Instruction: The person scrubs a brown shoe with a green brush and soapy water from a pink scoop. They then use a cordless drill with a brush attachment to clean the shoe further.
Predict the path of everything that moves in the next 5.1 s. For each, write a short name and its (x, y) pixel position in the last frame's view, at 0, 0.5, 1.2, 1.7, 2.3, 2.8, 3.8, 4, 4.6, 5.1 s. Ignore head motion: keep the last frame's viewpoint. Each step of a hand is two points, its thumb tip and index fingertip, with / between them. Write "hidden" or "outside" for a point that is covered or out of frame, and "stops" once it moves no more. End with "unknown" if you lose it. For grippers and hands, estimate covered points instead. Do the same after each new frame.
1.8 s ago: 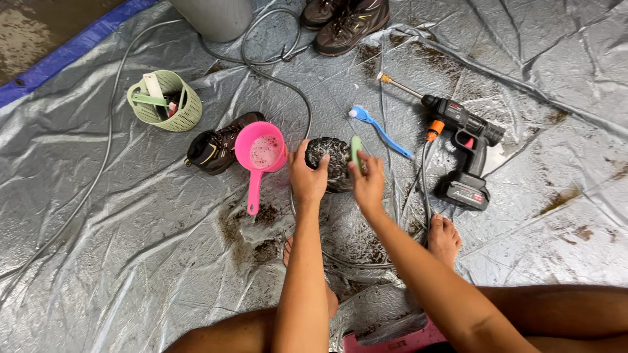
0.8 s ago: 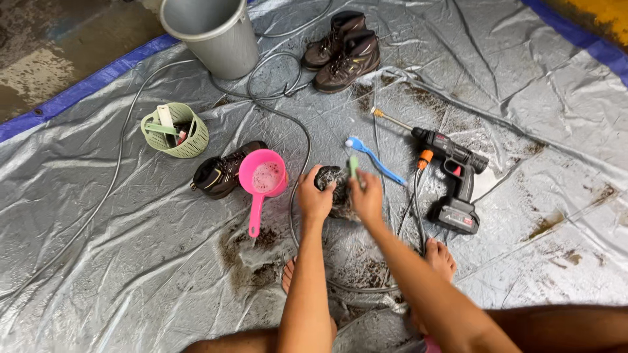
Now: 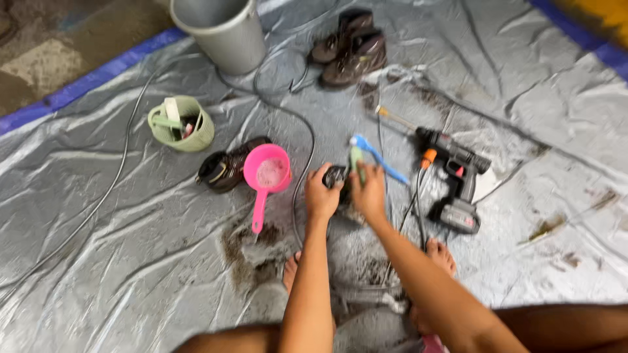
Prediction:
soapy brown shoe: (339, 190) (337, 186) (344, 192) (348, 193) (351, 198) (351, 199) (349, 199) (349, 197) (347, 201) (346, 203)
green scrub brush: (357, 163) (350, 179) (354, 169) (357, 169) (355, 165) (349, 160) (345, 175) (346, 159) (333, 186) (337, 190)
right hand: (354, 173)/(359, 164) (344, 193)/(347, 180) (352, 180)/(354, 169) (357, 183)/(356, 173) (361, 171)/(357, 158) (359, 167)/(355, 155) (348, 178)/(343, 166) (350, 162)/(350, 154) (342, 187)/(345, 184) (345, 192)/(345, 188)

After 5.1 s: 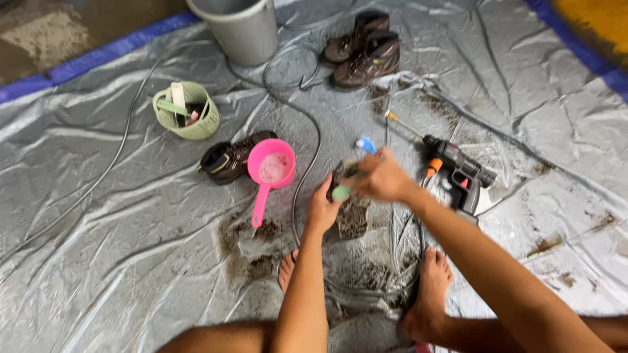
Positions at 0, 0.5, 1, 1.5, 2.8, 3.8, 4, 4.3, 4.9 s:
soapy brown shoe: (351, 206) (354, 204) (352, 205) (354, 206) (351, 199) (353, 201) (350, 202) (350, 200) (338, 194)
green scrub brush: (343, 191) (340, 194) (338, 199) (343, 194) (356, 183) (348, 181) (343, 190) (347, 174) (354, 176)
left hand: (347, 193)/(329, 174) (343, 200)/(328, 175) (346, 198)/(327, 173) (351, 200)/(334, 177) (346, 197)/(328, 174) (349, 198)/(330, 176) (346, 195)/(328, 174) (348, 196)/(330, 174) (327, 171)/(305, 175)
right hand: (352, 194)/(352, 190) (347, 188)/(343, 184) (344, 203)/(347, 195) (356, 197)/(355, 190) (361, 187)/(365, 184) (355, 180)/(358, 176) (346, 190)/(348, 183) (359, 180)/(363, 179) (354, 189)/(357, 173)

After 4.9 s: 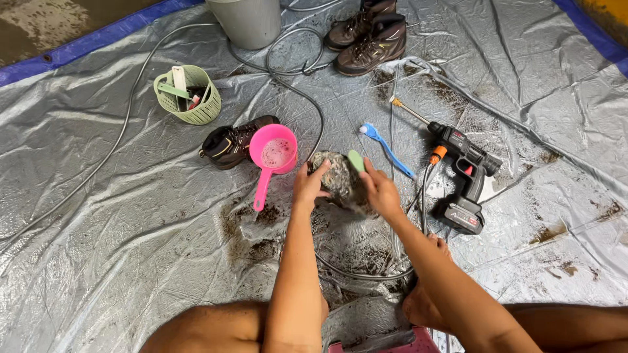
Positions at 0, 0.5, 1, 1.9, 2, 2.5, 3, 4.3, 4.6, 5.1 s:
soapy brown shoe: (341, 180) (332, 152) (338, 156) (351, 160) (355, 159) (356, 159) (353, 162) (356, 171) (360, 168) (359, 174)
green scrub brush: (357, 163) (345, 152) (342, 158) (358, 183) (347, 168) (341, 164) (347, 170) (370, 179) (350, 165) (351, 155)
left hand: (330, 158)/(307, 162) (328, 153)/(307, 159) (347, 181)/(310, 154) (350, 194)/(325, 160) (350, 194)/(328, 160) (351, 195)/(327, 162) (350, 196)/(321, 161) (354, 204)/(327, 168) (357, 204)/(331, 167) (356, 207)/(335, 172)
right hand: (357, 176)/(360, 160) (346, 165)/(351, 152) (348, 172)/(348, 158) (363, 193)/(361, 180) (351, 180)/(350, 166) (348, 176)/(348, 166) (362, 188)/(352, 173) (378, 195)/(374, 184) (358, 180)/(354, 170) (354, 170)/(353, 159)

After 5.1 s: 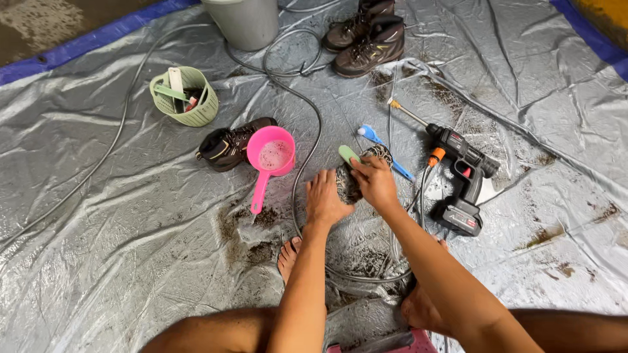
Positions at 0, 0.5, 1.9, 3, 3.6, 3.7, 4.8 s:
soapy brown shoe: (357, 175) (358, 167) (352, 170) (353, 172) (352, 186) (353, 184) (351, 180)
green scrub brush: (349, 156) (347, 165) (367, 172) (362, 176) (366, 169) (366, 162) (366, 157)
left hand: (355, 208)/(333, 173) (351, 196)/(324, 161) (349, 193)/(314, 157) (365, 198)/(326, 177) (358, 191)/(332, 198) (356, 191)/(330, 198) (361, 195)/(321, 179)
right hand: (353, 171)/(351, 160) (356, 186)/(352, 176) (374, 187)/(368, 183) (366, 197)/(362, 183) (373, 186)/(369, 179) (371, 183)/(367, 176) (371, 173)/(366, 163)

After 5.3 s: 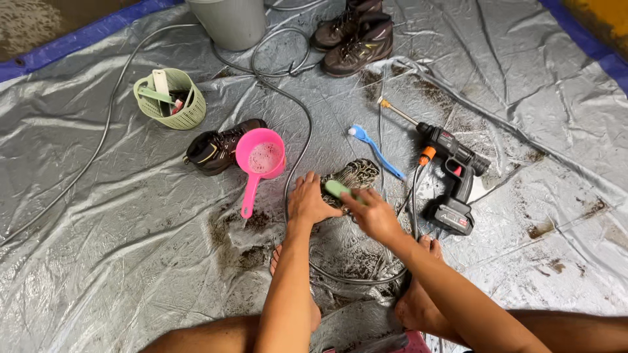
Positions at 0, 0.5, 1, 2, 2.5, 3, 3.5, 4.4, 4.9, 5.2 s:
soapy brown shoe: (350, 182) (346, 189) (353, 187) (346, 189) (344, 190) (343, 187) (350, 201) (335, 180) (336, 183) (326, 188)
green scrub brush: (339, 190) (343, 171) (364, 166) (349, 172) (361, 164) (357, 165) (373, 162) (347, 160) (338, 177) (384, 193)
left hand: (347, 214)/(317, 178) (351, 218)/(324, 177) (338, 213)/(334, 172) (345, 220)/(323, 178) (350, 214)/(319, 178) (346, 211)/(315, 179) (365, 216)/(330, 185) (337, 180)/(312, 150) (345, 200)/(328, 164) (334, 192)/(311, 158)
right hand: (351, 206)/(340, 199) (367, 188)/(360, 184) (375, 175)/(369, 177) (356, 187)/(349, 184) (370, 177)/(364, 174) (370, 177)/(365, 178) (379, 171)/(379, 165) (349, 175)/(350, 164) (345, 198)/(343, 186) (391, 199)/(386, 198)

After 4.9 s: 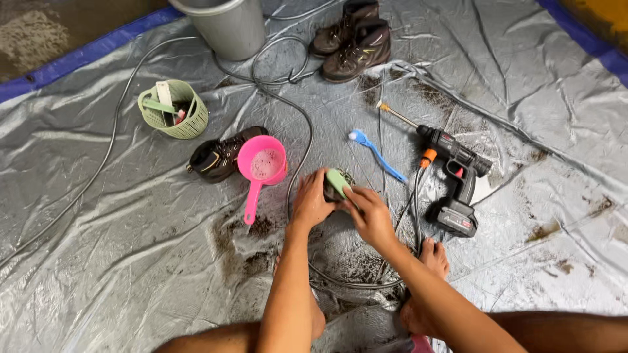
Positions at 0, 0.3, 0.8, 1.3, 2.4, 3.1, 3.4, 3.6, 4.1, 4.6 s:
soapy brown shoe: (337, 188) (327, 194) (313, 176) (322, 165) (362, 164) (344, 178) (344, 191) (346, 190) (343, 188) (343, 183)
green scrub brush: (339, 182) (386, 198) (370, 185) (364, 178) (376, 195) stops
black cordless drill-style washer gun: (459, 162) (459, 162) (459, 162) (459, 162) (458, 166) (443, 154) (434, 152) (452, 147) (461, 165) (462, 173)
left hand: (346, 205)/(328, 170) (335, 197)/(311, 164) (322, 173)/(296, 149) (331, 162)/(305, 137) (369, 158)/(338, 134) (353, 169)/(318, 152) (351, 186)/(314, 170) (351, 188)/(316, 172) (348, 183)/(313, 169) (339, 196)/(320, 163)
right hand: (346, 203)/(343, 191) (392, 203)/(388, 202) (374, 185)/(375, 184) (368, 187)/(370, 184) (455, 190)/(479, 187) (432, 172)/(437, 173) (429, 177)/(436, 173) (452, 180)/(457, 170) (475, 196)/(481, 186) (481, 196)/(482, 187)

